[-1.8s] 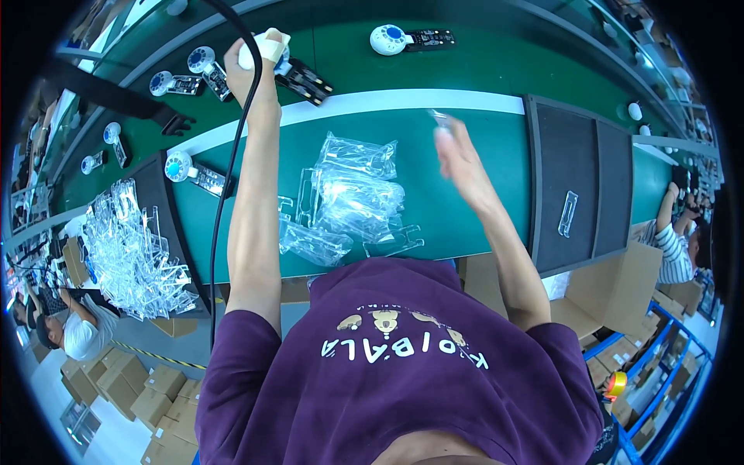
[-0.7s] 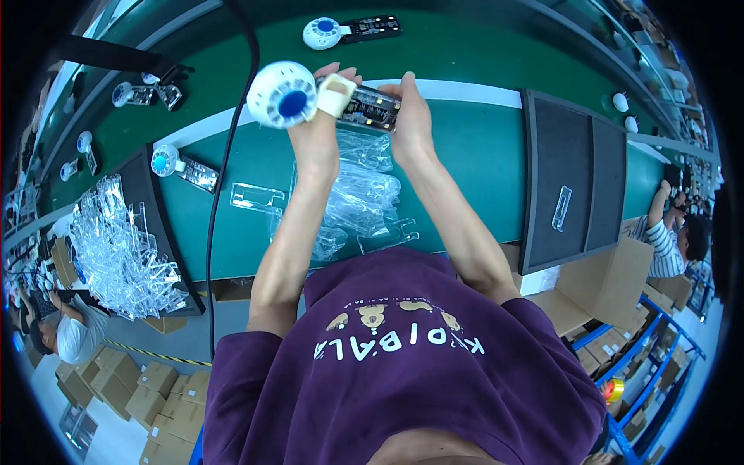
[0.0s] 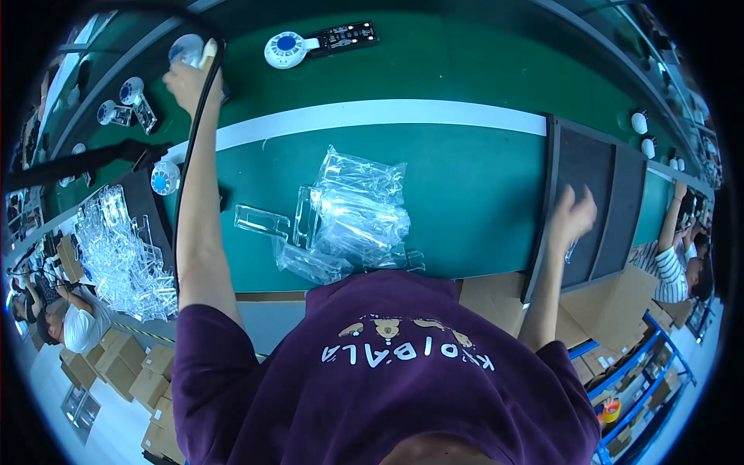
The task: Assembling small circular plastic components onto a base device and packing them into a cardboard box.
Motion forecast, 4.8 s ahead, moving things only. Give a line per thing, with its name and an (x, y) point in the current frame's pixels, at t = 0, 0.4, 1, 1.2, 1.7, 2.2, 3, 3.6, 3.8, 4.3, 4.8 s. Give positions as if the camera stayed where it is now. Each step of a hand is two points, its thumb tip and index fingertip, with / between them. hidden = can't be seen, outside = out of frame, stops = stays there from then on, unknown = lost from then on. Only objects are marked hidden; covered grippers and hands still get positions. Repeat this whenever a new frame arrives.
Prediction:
white handheld fan with black circuit handle: (194, 58) (163, 90) (163, 90) (163, 90) (163, 90) (163, 90) hidden hidden hidden hidden hidden
white handheld fan with black circuit handle: (316, 44) (289, 36) (346, 136) (374, 145) (359, 135) (313, 159) hidden hidden hidden (94, 241) (94, 241)
clear plastic handle cover: (571, 248) (574, 233) (475, 174) (482, 179) (377, 139) (365, 142) hidden hidden hidden hidden hidden
clear plastic bag: (363, 221) (363, 221) (363, 221) (363, 221) (363, 221) (363, 221) (360, 223) (380, 221) (385, 226) (393, 224) (386, 270)
left hand: (242, 48)/(230, 58) (271, 27)/(254, 28) (281, 65)/(315, 58) (316, 72)/(338, 68) (339, 91)/(314, 82) (329, 115)/(341, 91) (264, 142)/(248, 119) (345, 228)/(329, 199) (349, 220)/(339, 203) (376, 233)/(371, 224) (410, 238)/(396, 189)
right hand: (575, 190)/(585, 189) (568, 247)/(575, 244) (501, 182)/(503, 154) (494, 182)/(476, 164) (380, 161)/(394, 119) (404, 107)/(394, 94) (334, 201)/(320, 162) (352, 190)/(355, 173) (367, 188)/(372, 177) (436, 220)/(437, 224) (430, 204)/(422, 211)

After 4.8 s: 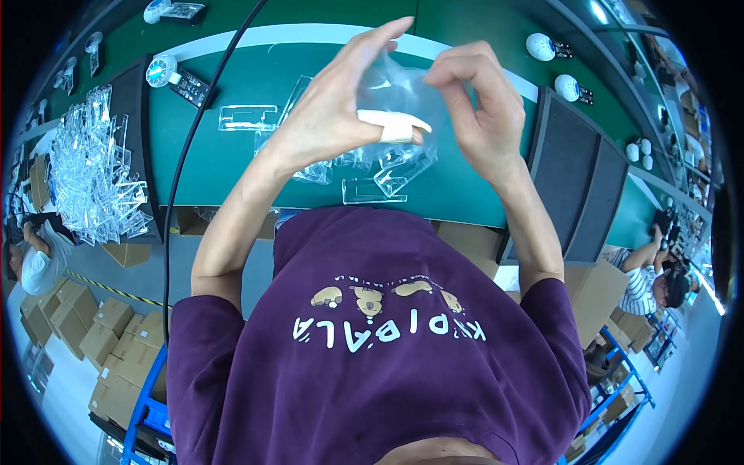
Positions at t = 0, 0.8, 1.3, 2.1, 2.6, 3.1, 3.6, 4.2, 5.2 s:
white handheld fan with black circuit handle: (546, 48) (546, 48) (546, 48) (546, 48) (546, 48) (546, 48) (546, 48) (546, 48) outside
clear plastic handle cover: hidden hidden hidden hidden hidden (228, 99) (249, 102) (370, 51) outside
clear plastic bag: (395, 110) (273, 206) (269, 195) (259, 213) (212, 209) (254, 233) (217, 228) hidden hidden
clear plastic bag: hidden (356, 135) (390, 148) hidden hidden hidden hidden hidden hidden
clear plastic bag: (312, 171) (312, 171) (312, 171) (280, 121) (246, 128) hidden hidden hidden hidden
left hand: (419, 97)/(415, 44) (289, 171)/(289, 134) (274, 155)/(258, 133) (250, 173)/(250, 156) (220, 129)/(222, 128) (265, 202)/(258, 191) (210, 196)/(209, 197) (283, 7)/(271, 9) outside
right hand: (441, 71)/(436, 67) (365, 108)/(368, 101) (403, 112)/(392, 103) (320, 124)/(326, 120) (351, 88)/(352, 78) (229, 144)/(222, 135) (242, 97)/(258, 68) (378, 39)/(356, 39) (360, 4)/outside

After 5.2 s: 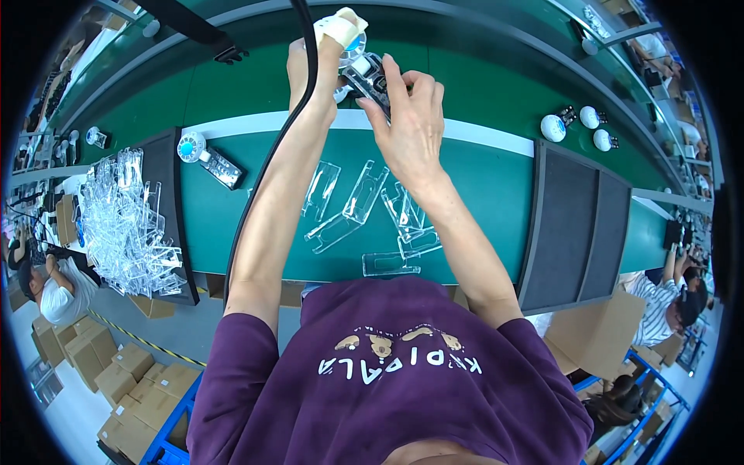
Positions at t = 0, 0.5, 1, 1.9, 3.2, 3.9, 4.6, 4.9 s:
white handheld fan with black circuit handle: (360, 64) (367, 80) (353, 99) hidden (248, 57) stops
white handheld fan with black circuit handle: (343, 91) (343, 91) (343, 91) (248, 92) (322, 131) (288, 80) (283, 61) (283, 61)
white handheld fan with black circuit handle: (557, 124) (557, 124) (557, 124) (557, 124) (557, 124) (557, 124) (390, 68) (374, 61)
clear plastic handle cover: (372, 84) (380, 99) (394, 117) hidden (265, 52) stops
clear plastic handle cover: (321, 191) (321, 191) (316, 191) (308, 193) (356, 145) (296, 89) (275, 78) (275, 78)
clear plastic handle cover: (365, 192) (365, 192) (365, 192) (365, 192) (365, 192) (355, 211) (421, 182) (439, 175)
left hand: (347, 28)/(340, 34) (349, 42)/(324, 36) (374, 84)/(374, 71) (238, 70)/(230, 75) (338, 108)/(336, 96) (282, 65)/(281, 66) (374, 78)/(342, 62) (365, 54)/(324, 39)
right hand: (364, 102)/(386, 62) (381, 116)/(400, 74) (428, 91)/(406, 94) (335, 179)/(313, 174) (397, 115)/(380, 114) (363, 197)/(347, 187) (437, 187)/(420, 176) (456, 173)/(447, 158)

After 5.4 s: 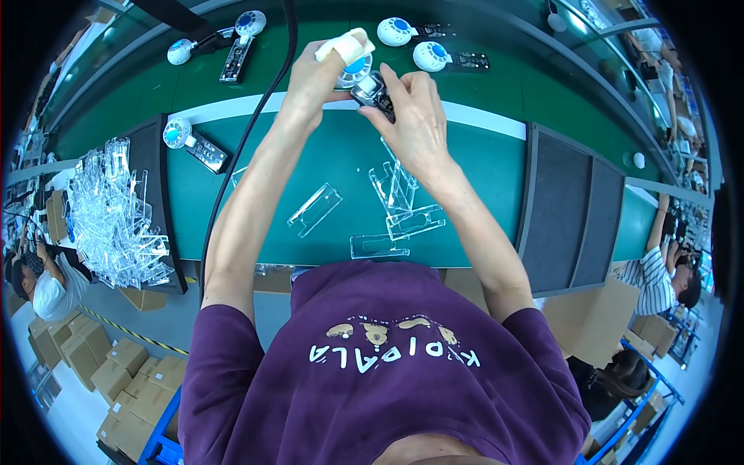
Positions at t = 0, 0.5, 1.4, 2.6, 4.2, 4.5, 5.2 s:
white handheld fan with black circuit handle: (363, 79) (332, 90) (250, 36) (153, 65) stops
white handheld fan with black circuit handle: (410, 31) (410, 31) (410, 31) (410, 31) (410, 31) (209, 38) (248, 76)
white handheld fan with black circuit handle: (448, 57) (448, 57) (448, 57) (338, 86) (390, 52) (401, 42) (285, 44)
clear plastic handle cover: (374, 95) (368, 109) (256, 57) hidden hidden hidden hidden
clear plastic handle cover: (402, 180) (402, 180) (413, 158) (431, 148) (415, 64) (425, 49) (307, 43)
clear plastic handle cover: hidden hidden (401, 156) (366, 140) (366, 140) (366, 140) (376, 117)
left hand: (359, 45)/(338, 43) (359, 88)/(368, 74) (250, 39)/(233, 43) (323, 53)/(321, 47) (286, 56)/(270, 57) (192, 42)/(196, 50) (233, 59)/(245, 54)
right hand: (370, 110)/(385, 63) (367, 118)/(379, 77) (418, 141)/(415, 133) (449, 173)/(431, 133) (455, 52)/(433, 61) (425, 64)/(416, 57) (402, 131)/(388, 114)

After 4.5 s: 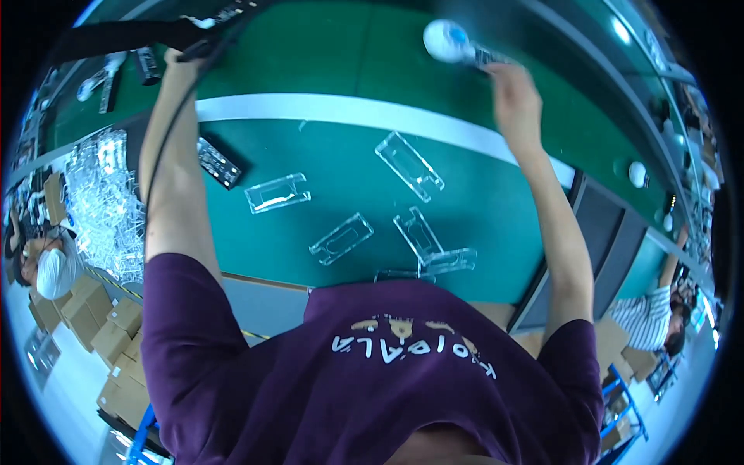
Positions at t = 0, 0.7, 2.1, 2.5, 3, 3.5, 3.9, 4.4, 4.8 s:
white handheld fan with black circuit handle: (212, 21) (268, 149) (419, 249) (436, 78) (378, 136) stops
white handheld fan with black circuit handle: (467, 50) (159, 124) stops
white handheld fan with black circuit handle: (213, 158) (213, 158) (213, 158) (213, 158) (213, 158) (203, 150) (332, 155) (398, 170) (393, 180)
clear plastic handle cover: (491, 59) (189, 122) stops
clear plastic handle cover: (409, 166) (432, 159) (469, 253) (457, 110) (415, 148) stops
clear plastic handle cover: (278, 193) (278, 193) (278, 193) (278, 193) (278, 193) (307, 172) (411, 196) (412, 188) (420, 191)
left hand: (196, 15)/(202, 24) (246, 54)/(263, 43) (455, 200)/(435, 159) (433, 74)/(415, 59) (179, 131)/(159, 148) (186, 114)/(179, 110) (320, 100)/(315, 84) (388, 119)/(368, 101) (390, 150)/(388, 115)
right hand: (493, 87)/(484, 75) (455, 171)/(443, 149) (511, 134)/(464, 147) (500, 69)/(476, 80) (332, 143)/(328, 119) (302, 201)/(314, 178) (423, 189)/(422, 145) (429, 175)/(427, 151) (445, 181)/(440, 151)

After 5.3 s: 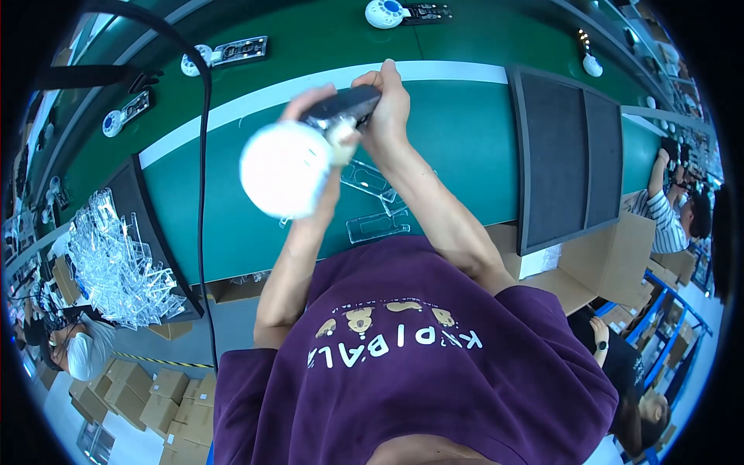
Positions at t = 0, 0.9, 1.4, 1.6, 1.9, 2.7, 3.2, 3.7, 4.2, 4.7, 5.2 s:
white handheld fan with black circuit handle: (312, 142) (185, 51) (185, 51) (185, 51) (185, 51) (185, 51) (185, 51) (185, 51) (185, 51) (185, 51) hidden
white handheld fan with black circuit handle: (405, 13) (358, 17) (364, 39) (370, 48) (366, 58) (379, 70) (342, 8) (342, 8) (342, 8) (342, 8) hidden
white handheld fan with lit circuit handle: (589, 56) (589, 56) (589, 56) (589, 56) (589, 56) (589, 56) (589, 56) (597, 59) (633, 105) (700, 256) (631, 285)
clear plastic handle cover: (345, 108) (193, 71) (193, 71) (193, 71) (193, 71) (193, 71) hidden hidden hidden hidden hidden
clear plastic handle cover: (370, 180) (362, 162) (421, 51) (389, 67) (385, 83) (411, 105) (341, 27) (341, 27) (341, 27) (341, 27) hidden
clear plastic handle cover: (406, 196) (406, 196) (406, 196) (406, 196) (406, 196) (406, 196) (438, 166) (479, 142) (527, 70) (486, 99) (497, 168)
left hand: (352, 125)/(323, 93) (335, 16)/(308, 24) (354, 1)/(329, 9) (362, 14)/(342, 23) (351, 27)/(331, 31) (388, 50)/(384, 42) outside (490, 35)/(477, 4) outside (460, 31)/(459, 25) (503, 158)/(500, 118)
right hand: (391, 64)/(357, 84) (363, 165)/(361, 147) (419, 68)/(426, 41) (392, 83)/(404, 43) (385, 106)/(395, 62) (437, 111)/(427, 110) (434, 182)/(426, 164) (481, 163)/(479, 146) (516, 94)/(525, 63) (469, 114)/(492, 74) (515, 134)/(484, 132)

